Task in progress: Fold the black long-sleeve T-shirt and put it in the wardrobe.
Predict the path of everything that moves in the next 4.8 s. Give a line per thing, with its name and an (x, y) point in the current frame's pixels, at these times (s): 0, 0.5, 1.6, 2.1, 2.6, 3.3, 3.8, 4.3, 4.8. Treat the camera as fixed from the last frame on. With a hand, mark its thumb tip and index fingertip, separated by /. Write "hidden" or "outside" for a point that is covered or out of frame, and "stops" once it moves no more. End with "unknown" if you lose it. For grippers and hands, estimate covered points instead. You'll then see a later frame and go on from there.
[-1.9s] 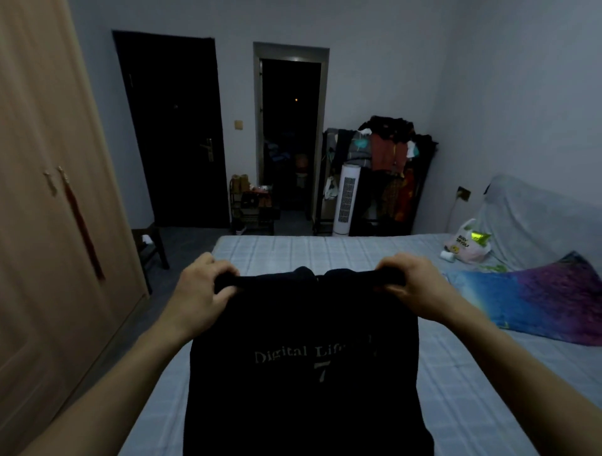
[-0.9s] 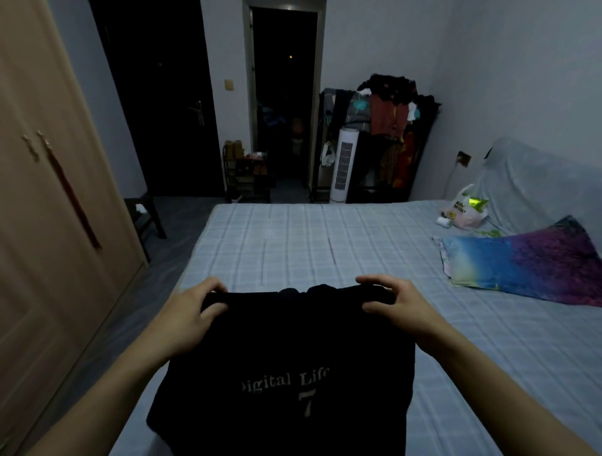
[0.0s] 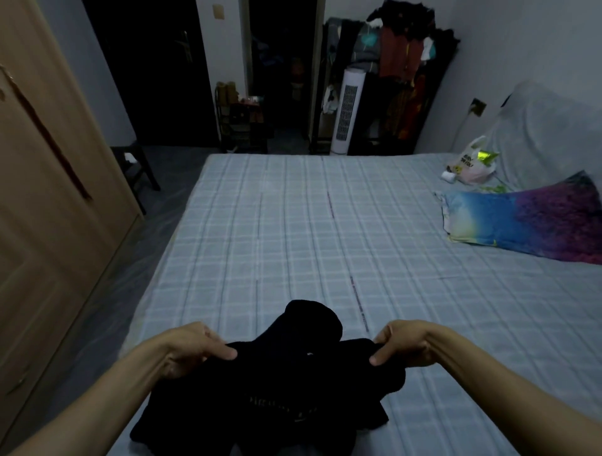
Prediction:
black long-sleeve T-shirt: (282, 390) (290, 329) (293, 290) (283, 292) (284, 281) (305, 291) (318, 259) (308, 272) (311, 252)
left hand: (232, 368)/(227, 366) (247, 261)/(260, 253) (209, 207)/(213, 180) (204, 223)/(208, 212) (265, 187)/(256, 181) (267, 207)/(271, 188) (303, 188)/(297, 130) (312, 175)/(313, 128) (257, 141)/(260, 100)
right hand: (375, 369)/(372, 365) (354, 263)/(355, 256) (366, 227)/(362, 214) (369, 222)/(370, 217) (311, 186)/(317, 190) (312, 224)/(307, 200) (370, 154)/(360, 116) (355, 265)/(350, 222) (369, 247)/(371, 207)

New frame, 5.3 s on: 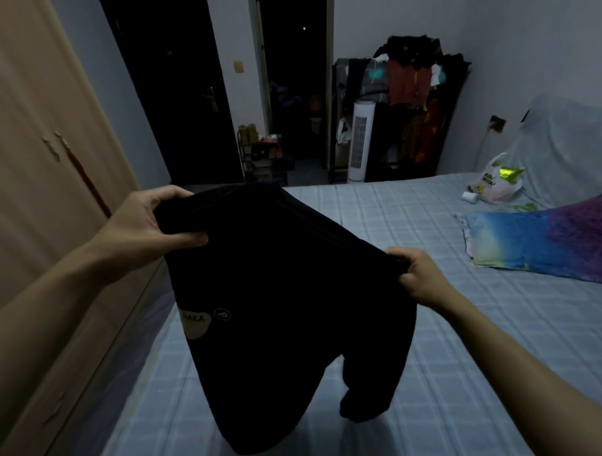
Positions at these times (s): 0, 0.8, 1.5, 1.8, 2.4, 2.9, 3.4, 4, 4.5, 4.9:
black long-sleeve T-shirt: (287, 306) (306, 185) (311, 361) (309, 384) (298, 371) (291, 329) (292, 335) (297, 353) (303, 351) (321, 353)
left hand: (211, 242)/(209, 208) (243, 154)/(236, 134) (243, 403)/(260, 387) outside/(255, 438) (259, 355)/(257, 351) (278, 297)/(277, 287) (288, 298)/(285, 286) (292, 317)/(288, 301) (327, 330)/(324, 323) (393, 328)/(381, 323)
right hand: (384, 275)/(378, 270) (381, 166)/(377, 156) (376, 381)/(363, 381) (380, 427)/(362, 416) (315, 347)/(318, 334) (295, 299)/(300, 283) (297, 301)/(300, 289) (297, 320)/(303, 303) (363, 324)/(364, 314) (403, 336)/(417, 336)

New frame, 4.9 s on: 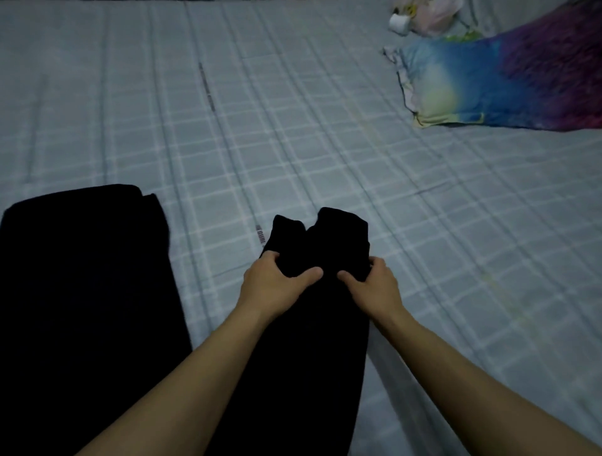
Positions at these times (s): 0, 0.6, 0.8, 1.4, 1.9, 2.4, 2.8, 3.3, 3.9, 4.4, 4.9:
black long-sleeve T-shirt: (160, 371) (187, 359) (267, 354) (254, 371) (292, 346) (305, 381) (278, 406) (29, 414) (81, 446) outside outside
left hand: (323, 269)/(294, 259) (344, 231)/(325, 248) (369, 228)/(361, 223) (330, 255)/(306, 225) (340, 220)/(342, 203) (364, 284)/(353, 252) (373, 220)/(364, 210) outside/(10, 200) (58, 411)/(75, 352) outside outside
right hand: (339, 271)/(361, 262) (348, 247)/(342, 237) (393, 227)/(378, 211) (361, 238)/(369, 246) (373, 224)/(374, 213) (385, 259)/(389, 259) (367, 201)/(356, 200) outside (73, 438)/(90, 376) outside outside

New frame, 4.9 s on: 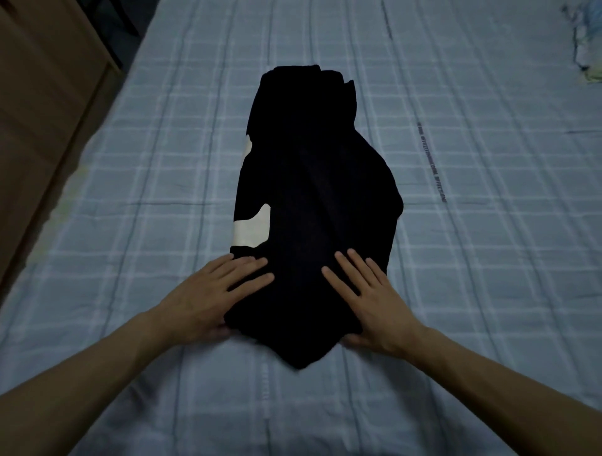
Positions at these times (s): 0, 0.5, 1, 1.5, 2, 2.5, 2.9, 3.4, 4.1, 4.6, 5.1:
black long-sleeve T-shirt: (310, 216) (315, 216) (309, 106) (312, 109) (308, 116) (308, 113) (313, 119) (316, 110) (326, 160) (315, 133) (316, 138)
left hand: (234, 331)/(269, 272) (247, 265)/(273, 250) (262, 84)/(258, 62) (296, 85)/(284, 60) (290, 99)/(281, 66) (296, 111)/(295, 88) (276, 184)/(285, 139) (263, 158)/(281, 135) (289, 180)/(301, 162) (278, 116)/(274, 104) (301, 169)/(298, 116)
right hand: (339, 342)/(327, 266) (358, 302)/(346, 249) (364, 105)/(384, 78) (320, 84)/(330, 65) (315, 99)/(326, 74) (305, 113)/(306, 94) (335, 181)/(337, 131) (348, 170)/(338, 129) (380, 188)/(353, 156) (330, 111)/(338, 95) (330, 114)/(336, 113)

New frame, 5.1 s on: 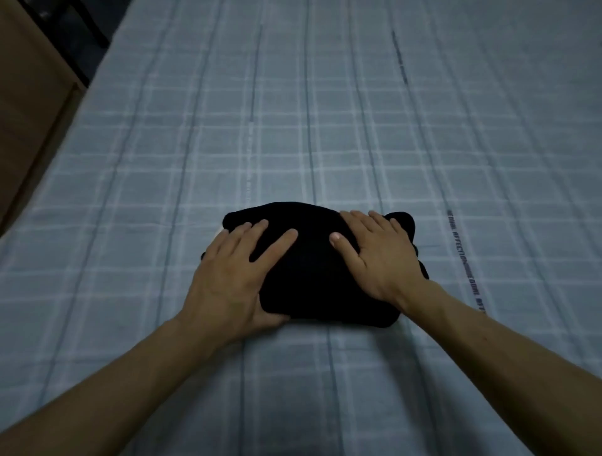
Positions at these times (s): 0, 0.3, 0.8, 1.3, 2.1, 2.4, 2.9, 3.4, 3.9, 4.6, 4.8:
black long-sleeve T-shirt: (315, 263) (317, 260) (315, 253) (310, 257) hidden hidden hidden hidden hidden outside outside
left hand: (293, 318)/(288, 232) (286, 317)/(283, 234) (275, 302)/(312, 226) (253, 328)/(291, 226) unknown
right hand: (335, 234)/(343, 212) (333, 253)/(342, 211) (343, 311)/(350, 229) (354, 324)/(354, 223) unknown

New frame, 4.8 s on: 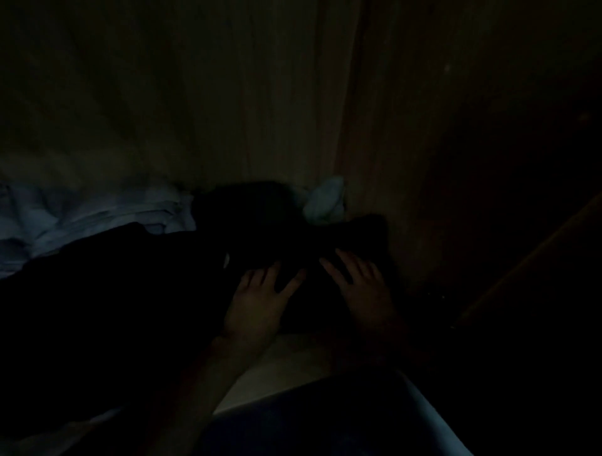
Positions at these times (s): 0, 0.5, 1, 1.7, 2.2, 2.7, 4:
black long-sleeve T-shirt: (306, 277) (311, 284) (326, 270) stops
left hand: (290, 319)/(299, 268) (313, 343)/(306, 268) (313, 213)/(282, 110) unknown
right hand: (321, 296)/(325, 254) (323, 329)/(326, 262) (355, 226)/(351, 181) unknown

